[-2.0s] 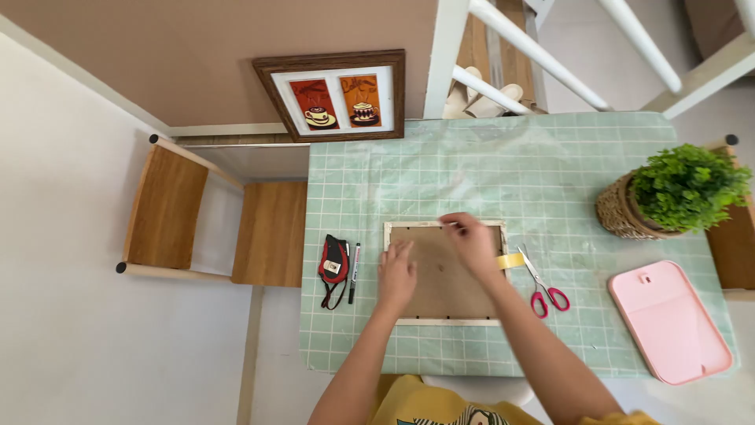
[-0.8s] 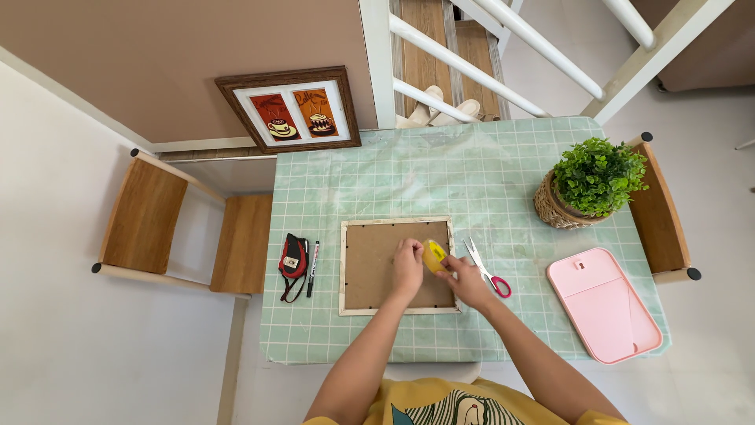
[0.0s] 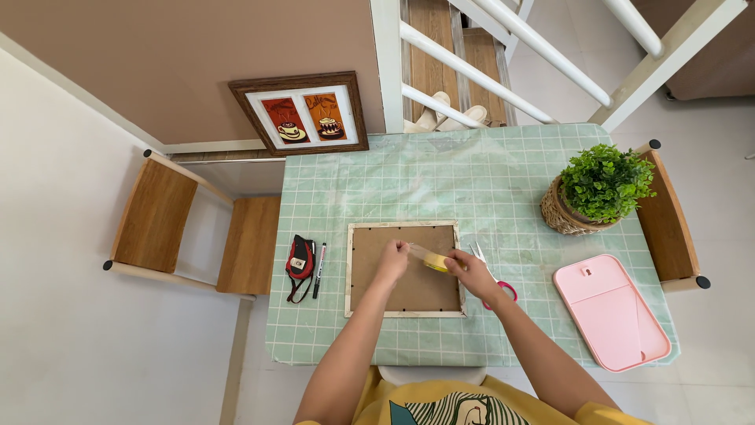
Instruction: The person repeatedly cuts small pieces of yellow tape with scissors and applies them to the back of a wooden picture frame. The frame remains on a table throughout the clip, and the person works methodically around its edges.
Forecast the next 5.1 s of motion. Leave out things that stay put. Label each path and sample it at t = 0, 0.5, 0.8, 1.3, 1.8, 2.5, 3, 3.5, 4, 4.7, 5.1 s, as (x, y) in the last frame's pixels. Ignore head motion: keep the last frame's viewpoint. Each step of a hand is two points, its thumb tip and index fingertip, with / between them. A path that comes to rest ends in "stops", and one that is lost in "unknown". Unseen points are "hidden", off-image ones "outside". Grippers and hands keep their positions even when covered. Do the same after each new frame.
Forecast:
yellow tape roll: (436, 262) (440, 260) (446, 257) (447, 258) (448, 251) stops
pink-handled scissors: (490, 274) (490, 274) (490, 274) (490, 274) (489, 281) (494, 287) (434, 303) (432, 284) (433, 286) (432, 297) (429, 297)
left hand: (407, 245)/(407, 247) (405, 249)/(407, 251) (409, 256)/(412, 260) (411, 258)/(415, 259) (410, 255)/(416, 256) (413, 254)/(413, 253) (411, 251)/(413, 253) (410, 254)/(411, 256) (407, 254)/(409, 255) (393, 259)/(397, 260) (393, 264)/(398, 265)
right hand: (447, 261)/(447, 263) (443, 254)/(443, 255) (453, 250)/(451, 251) (468, 259)/(473, 248) (490, 300)/(507, 296) (486, 297)/(489, 302) (437, 309)/(435, 333) (431, 291)/(430, 310) (428, 296)/(436, 315) (443, 311)/(448, 301) (417, 270)/(416, 277)

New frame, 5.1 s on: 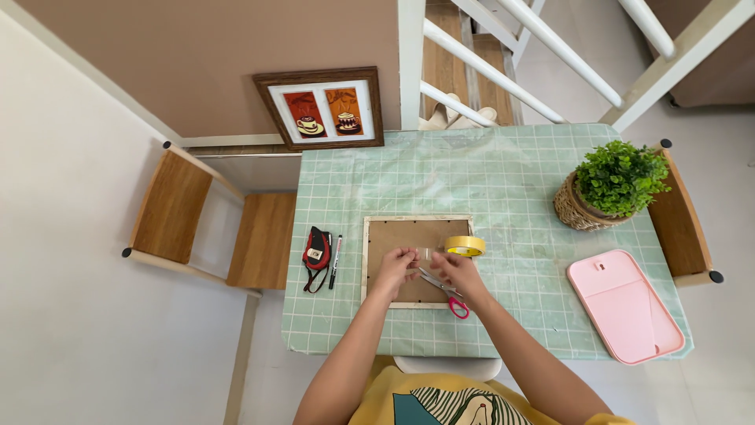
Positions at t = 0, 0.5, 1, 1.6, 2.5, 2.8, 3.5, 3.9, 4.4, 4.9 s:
small piece of clear tape: (425, 254) (404, 254) (408, 257) (392, 261) (375, 270) (372, 270) (370, 251) (371, 243) stops
left hand: (411, 252)/(416, 253) (388, 251)/(390, 249) (401, 257)/(400, 259) (386, 258)/(383, 259) (372, 277)/(370, 275) (364, 274)/(363, 273) (368, 254)/(370, 254) (369, 248)/(370, 246) (364, 252)/(363, 236) (362, 267)/(366, 243)
right hand: (436, 258)/(434, 265) (420, 257)/(420, 257) (415, 256)/(412, 254) (405, 258)/(396, 260) (394, 265)/(388, 263) (383, 270)/(382, 266) (373, 247)/(375, 249) (375, 239)/(378, 241) stops

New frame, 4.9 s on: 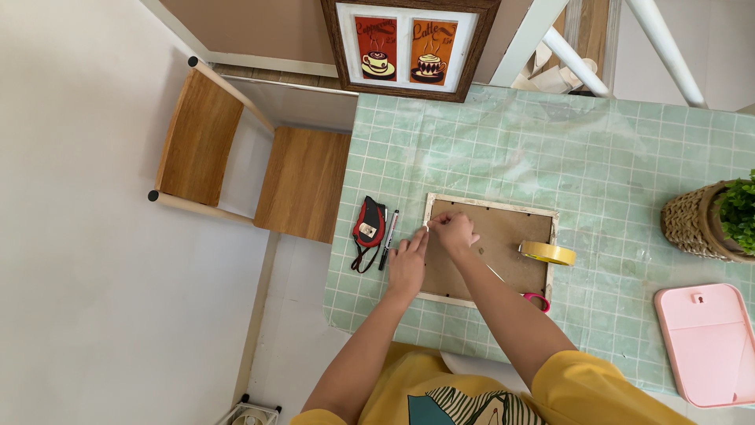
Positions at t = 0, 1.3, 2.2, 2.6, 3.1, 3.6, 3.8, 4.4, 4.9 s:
pink-handled scissors: (517, 294) (517, 294) (517, 294) (517, 294) (517, 294) (517, 294) (517, 300) (520, 298) (534, 309)
left hand: (417, 258)/(425, 232) (510, 241)/(503, 240) (498, 241)/(499, 245) (480, 242)/(478, 247) (481, 250)/(484, 253) (486, 251)/(487, 254) stops
right hand: (430, 224)/(434, 225) (553, 266)/(566, 246) (552, 269)/(551, 255) (528, 270)/(535, 259) (529, 271)/(538, 254) (546, 276)/(567, 256) (528, 307)/(539, 302) (529, 319)/(538, 313) (535, 319)/(526, 341)

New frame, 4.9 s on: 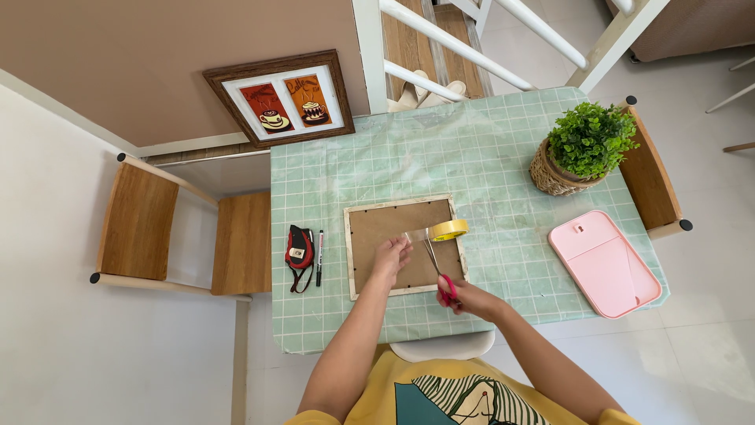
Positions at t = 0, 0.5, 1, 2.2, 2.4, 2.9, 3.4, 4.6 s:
small piece of clear tape: hidden hidden (416, 240) (428, 222) (441, 215) hidden hidden (384, 244)
left hand: (404, 240)/(406, 242) (401, 240)/(405, 241) (400, 241)/(403, 241) (436, 242)/(423, 220) (441, 237)/(432, 217) (445, 234)/(437, 212) (445, 238)/(431, 215) (377, 246)/(375, 245)
right hand: (439, 277)/(443, 301) (427, 265)/(432, 288) (430, 274)/(439, 293) (443, 289)/(456, 269) (443, 289)/(456, 270) (439, 289)/(451, 269) (446, 264)/(453, 257) (391, 244)/(392, 244)

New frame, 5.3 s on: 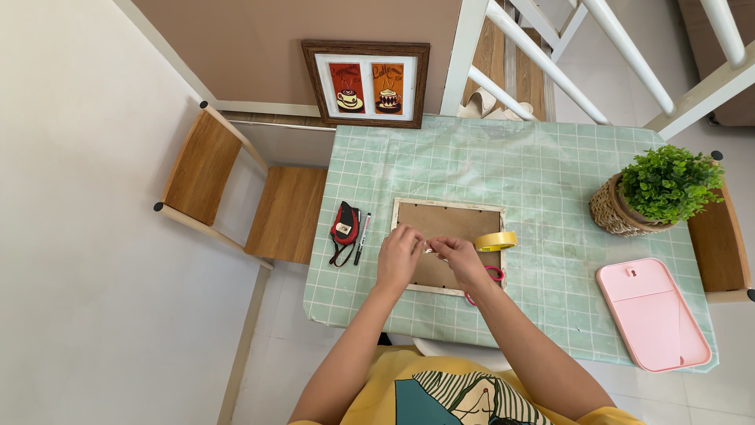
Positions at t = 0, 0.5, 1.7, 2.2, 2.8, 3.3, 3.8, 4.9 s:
small piece of clear tape: (426, 244) (426, 252) (395, 257) (394, 255) (393, 255) (392, 256) (392, 252) hidden
left hand: (421, 244)/(418, 239) (423, 264)/(420, 258) (393, 258)/(393, 259) (393, 259)/(392, 256) (389, 263)/(389, 255) (389, 264)/(389, 256) (384, 263)/(380, 252) (467, 261)/(471, 251)
right hand: (435, 242)/(428, 245) (431, 251)/(428, 252) (399, 250)/(402, 255) (400, 247)/(402, 249) (396, 248)/(401, 249) (396, 249)/(400, 249) (402, 237)/(404, 238) (493, 252)/(492, 236)

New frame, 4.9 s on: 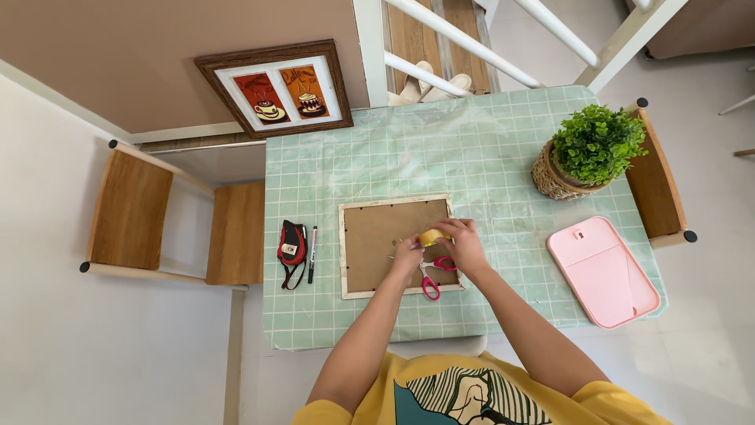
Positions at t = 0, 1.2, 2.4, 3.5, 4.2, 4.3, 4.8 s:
yellow tape roll: (433, 237) (429, 238) (428, 234) (440, 235) (448, 231) stops
left hand: (423, 249)/(425, 238) (406, 238)/(395, 229) (390, 235)/(376, 226) (402, 240)/(389, 230) stops
right hand: (438, 242)/(434, 225) (431, 244)/(427, 229) (437, 239)/(429, 225) (448, 242)/(438, 223) (442, 252)/(448, 247) (437, 265)/(447, 259) (432, 287)/(442, 272)

